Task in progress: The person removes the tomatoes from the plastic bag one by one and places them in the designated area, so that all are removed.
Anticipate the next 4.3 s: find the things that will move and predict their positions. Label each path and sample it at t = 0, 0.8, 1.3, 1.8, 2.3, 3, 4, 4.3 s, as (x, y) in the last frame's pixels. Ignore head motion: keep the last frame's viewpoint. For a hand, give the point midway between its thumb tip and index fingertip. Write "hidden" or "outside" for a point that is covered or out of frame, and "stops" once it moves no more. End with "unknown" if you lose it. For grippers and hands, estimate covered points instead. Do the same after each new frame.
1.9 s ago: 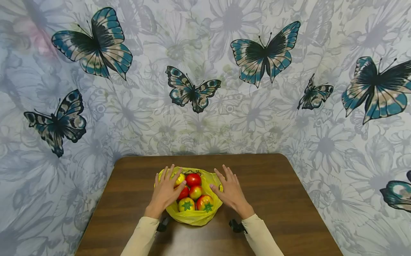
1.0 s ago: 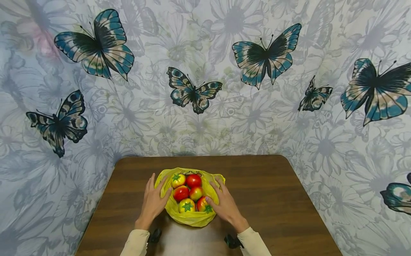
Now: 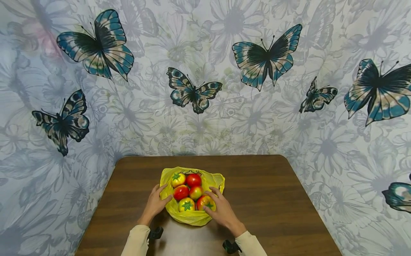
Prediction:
red and yellow tomato with green top: (205, 204) (205, 204) (204, 203) (205, 203) (205, 203) (206, 199) (216, 187) (221, 182)
right hand: (203, 202) (201, 206) (202, 205) (202, 205) (202, 204) (202, 200) (213, 187) (218, 183)

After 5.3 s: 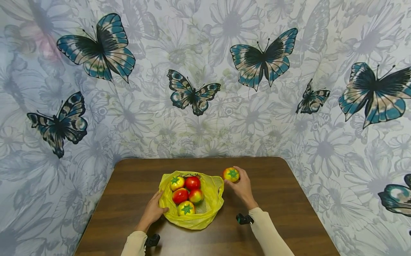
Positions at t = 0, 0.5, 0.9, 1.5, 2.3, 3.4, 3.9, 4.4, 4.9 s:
right hand: (229, 174) (232, 173) (233, 176) (234, 178) (236, 173) (223, 169) (213, 179) (205, 189) (198, 199)

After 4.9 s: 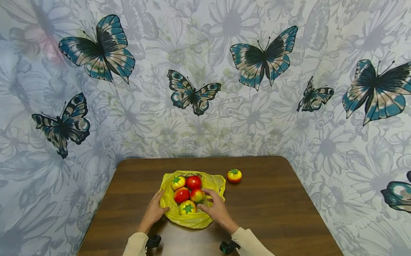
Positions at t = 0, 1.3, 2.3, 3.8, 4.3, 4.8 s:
yellow tomato with green top: (187, 208) (188, 208) (188, 208) (192, 199) (200, 192) (210, 187)
right hand: (199, 199) (189, 207) (187, 210) (191, 200) (200, 192) (210, 187)

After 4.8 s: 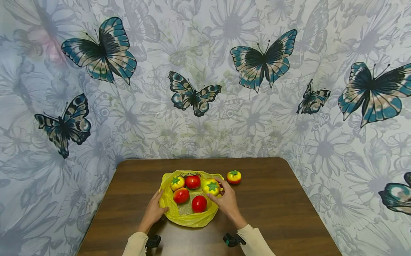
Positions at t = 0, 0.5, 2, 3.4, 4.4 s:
yellow tomato with green top: (211, 188) (222, 183) (244, 179) (249, 179) (248, 180)
right hand: (210, 188) (222, 183) (244, 179) (250, 180) (253, 175)

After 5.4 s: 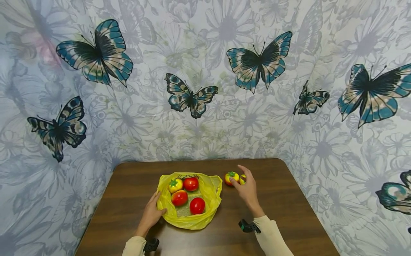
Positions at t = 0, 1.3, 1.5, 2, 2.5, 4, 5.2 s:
right hand: (234, 173) (208, 193) (207, 196) (205, 201) (202, 203) (198, 209) (201, 205)

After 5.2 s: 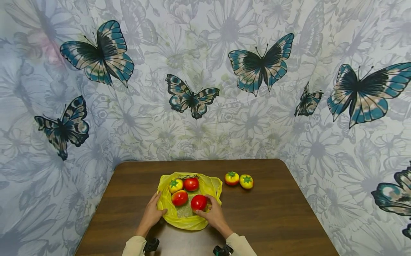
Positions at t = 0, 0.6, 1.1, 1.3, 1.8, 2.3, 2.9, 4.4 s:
red tomato with yellow patch: (199, 203) (200, 202) (200, 203) (201, 202) (202, 201) (206, 198) (210, 196) (225, 194)
right hand: (200, 205) (201, 202) (200, 203) (201, 203) (202, 202) (205, 198) (209, 196) (225, 193)

